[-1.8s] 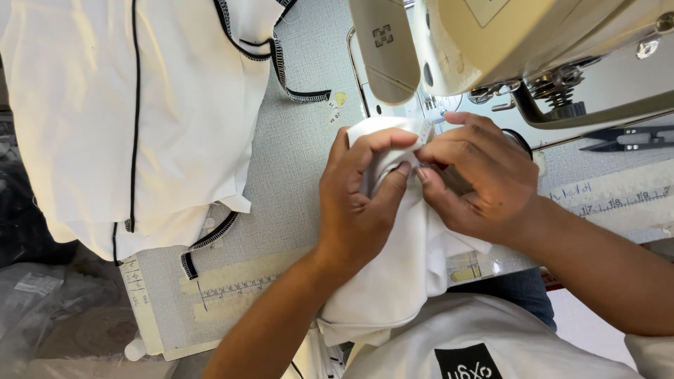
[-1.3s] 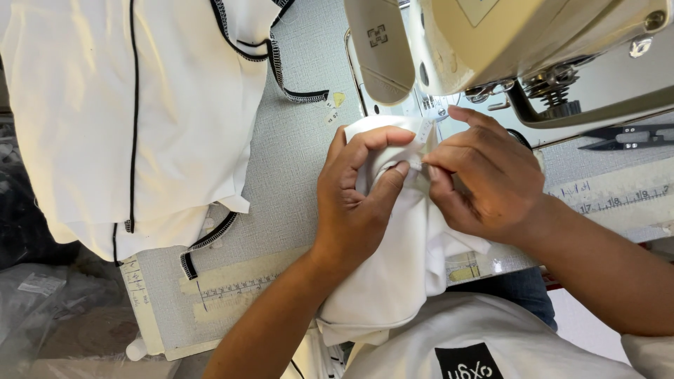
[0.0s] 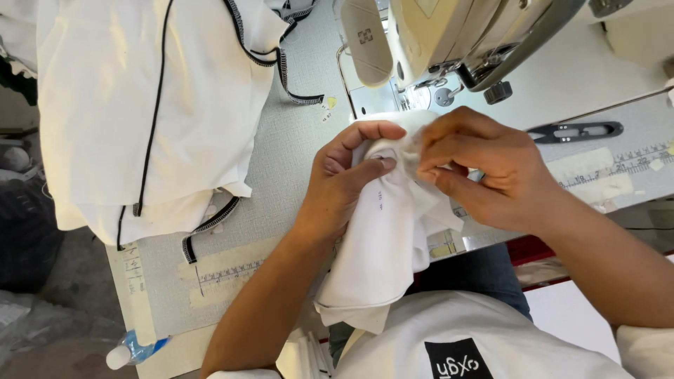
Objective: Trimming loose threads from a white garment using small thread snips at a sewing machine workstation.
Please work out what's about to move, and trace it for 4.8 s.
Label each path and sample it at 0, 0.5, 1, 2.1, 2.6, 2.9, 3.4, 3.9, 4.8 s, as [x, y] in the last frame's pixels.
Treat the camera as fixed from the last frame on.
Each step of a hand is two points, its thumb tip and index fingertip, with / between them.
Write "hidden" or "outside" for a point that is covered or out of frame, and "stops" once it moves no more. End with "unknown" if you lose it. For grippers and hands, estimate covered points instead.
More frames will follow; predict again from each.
white garment with black piping and cartoon print: [384, 221] [387, 209] [379, 212] [373, 204] [380, 211] [376, 201] stops
black thread snips: [571, 133] [571, 133] [571, 133] [571, 133] [571, 133] [571, 133] [571, 133] [571, 133] [440, 165]
left hand: [394, 167]/[398, 136] [358, 151]/[365, 116] [361, 144]/[353, 134] [364, 152]/[364, 131] [371, 153]/[382, 142] [368, 151]/[368, 127] [373, 149]/[369, 126] [364, 142]/[349, 123] [380, 152]/[372, 117]
right hand: [426, 171]/[421, 169] [554, 199]/[543, 212] [401, 163]/[403, 158] [407, 145]/[403, 153] [393, 154]/[387, 158] [404, 152]/[401, 159] [400, 150]/[401, 157] [543, 144]/[542, 117] [419, 165]/[417, 168]

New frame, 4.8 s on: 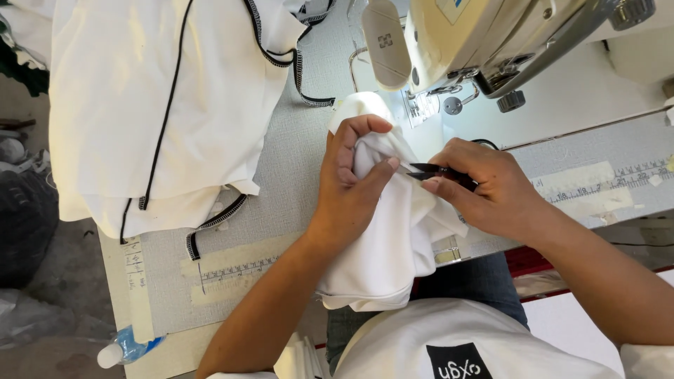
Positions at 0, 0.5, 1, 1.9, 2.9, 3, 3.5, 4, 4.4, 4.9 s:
white garment with black piping and cartoon print: [390, 211] [411, 219] [448, 181] [335, 303] [433, 212] [402, 199] [397, 193] [400, 195] [390, 189] [403, 193]
black thread snips: [451, 176] [466, 193] [434, 197] [377, 203] [552, 107] [567, 98] [468, 201] [478, 201] [511, 153] hidden
left hand: [392, 161]/[385, 126] [419, 259]/[439, 242] [161, 34]/[178, 40] [311, 262]/[306, 280] [283, 188]/[277, 210] [281, 167]/[276, 159] [367, 196]/[359, 165] [399, 212]/[392, 157] [359, 131]/[359, 112] [326, 192]/[297, 150]
right hand: [429, 176]/[427, 178] [440, 213]/[420, 164] unknown

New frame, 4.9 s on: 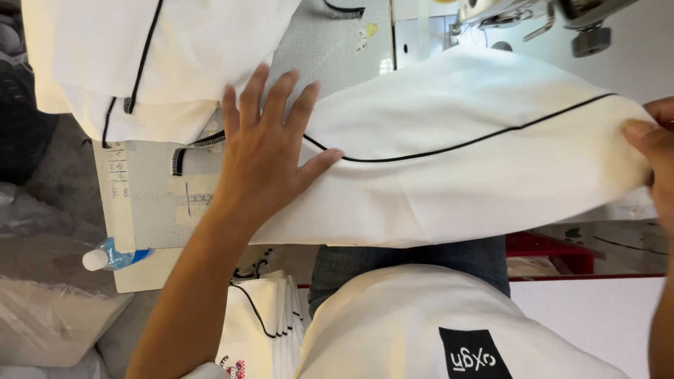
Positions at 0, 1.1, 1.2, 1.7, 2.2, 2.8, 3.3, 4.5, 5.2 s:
white garment with black piping and cartoon print: [427, 158] [445, 164] [442, 163] [401, 155] [443, 148] [443, 141] stops
black thread snips: hidden [537, 209] [543, 224] [445, 170] [488, 136] [471, 114] [467, 118] [470, 119] [474, 121]
left hand: [343, 142]/[314, 83] [441, 120]/[412, 67] [427, 118]/[416, 98] [348, 106]/[382, 79] [413, 81]/[396, 28] [424, 104]/[408, 49] [423, 106]/[411, 49] [422, 105]/[405, 47] [426, 109]/[409, 47]
right hand: [630, 121]/[635, 113] [522, 183]/[517, 161] [526, 196]/[524, 175] [443, 189]/[421, 121] [460, 138]/[470, 99] [447, 113]/[485, 124] [446, 115]/[487, 130] [451, 118]/[482, 127] [452, 119]/[485, 128]

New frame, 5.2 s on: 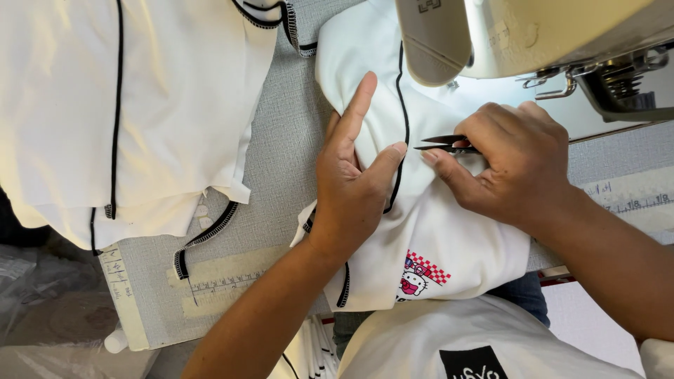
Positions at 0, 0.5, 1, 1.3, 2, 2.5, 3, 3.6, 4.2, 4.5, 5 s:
left hand: [397, 147]/[368, 76] [398, 146]/[368, 77] [398, 144]/[365, 76] [398, 146]/[369, 77] [402, 151]/[377, 80] [403, 152]/[378, 81] [405, 154]/[380, 82] stops
right hand: [431, 145]/[468, 150] [428, 142]/[473, 152] [427, 149]/[472, 156] [426, 147]/[471, 157] [426, 156]/[469, 159] [432, 159]/[467, 155] stops

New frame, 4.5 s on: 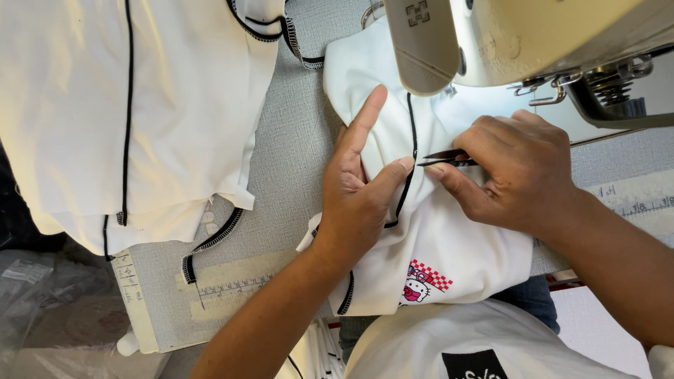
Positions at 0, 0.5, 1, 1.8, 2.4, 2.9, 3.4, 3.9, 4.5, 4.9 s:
white garment with black piping and cartoon print: [423, 189] [424, 189] [423, 184] [415, 183] [414, 185] [411, 184] [414, 186] [421, 185] [430, 186] [423, 188]
black thread snips: [457, 158] [458, 159] [472, 156] [461, 218] [445, 210] [456, 162] [454, 162] [457, 158] [484, 180] [462, 192]
left hand: [405, 159]/[380, 88] [407, 160]/[378, 87] [400, 156]/[374, 83] [392, 163]/[372, 82] [401, 166]/[377, 88] [394, 160]/[365, 80] [394, 161]/[365, 82] [398, 161]/[372, 82] [411, 156]/[382, 84] [408, 162]/[392, 91]
right hand: [431, 164]/[474, 163] [434, 166]/[473, 162] [445, 169]/[464, 159] [431, 177]/[430, 171] [430, 164]/[430, 163] [431, 180]/[438, 151] [435, 168]/[449, 160] [435, 167]/[440, 149] [442, 156]/[436, 149] [443, 152]/[435, 159]

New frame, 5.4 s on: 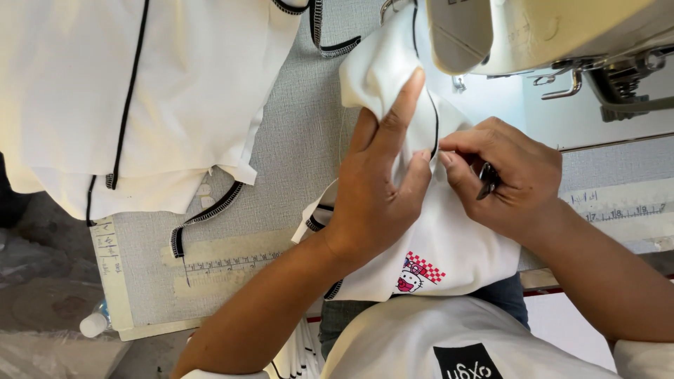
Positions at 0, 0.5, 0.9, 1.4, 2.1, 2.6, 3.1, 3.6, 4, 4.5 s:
white garment with black piping and cartoon print: [430, 177] [420, 174] [419, 174] [425, 170] [418, 166] [411, 159] [410, 154] [436, 191] [440, 191] [428, 189]
black thread snips: [488, 180] [503, 175] [489, 212] [475, 202] [454, 145] [407, 204] [426, 182] [478, 145] [490, 138] [467, 171]
left hand: [418, 153]/[410, 77] [408, 151]/[394, 70] [404, 142]/[385, 70] [412, 141]/[391, 65] [399, 133]/[377, 56] [378, 100]/[356, 43] [363, 67]/[356, 53] [438, 147]/[431, 132] [431, 153]/[432, 134] [414, 127]/[430, 103]
right hand: [448, 148]/[443, 150] [465, 145]/[460, 164] [458, 175]/[449, 179] [449, 160]/[448, 162] [433, 149]/[441, 138] [393, 213]/[383, 161] [418, 176]/[405, 138] [468, 139]/[431, 95] [461, 125]/[435, 122] [439, 149]/[447, 123]

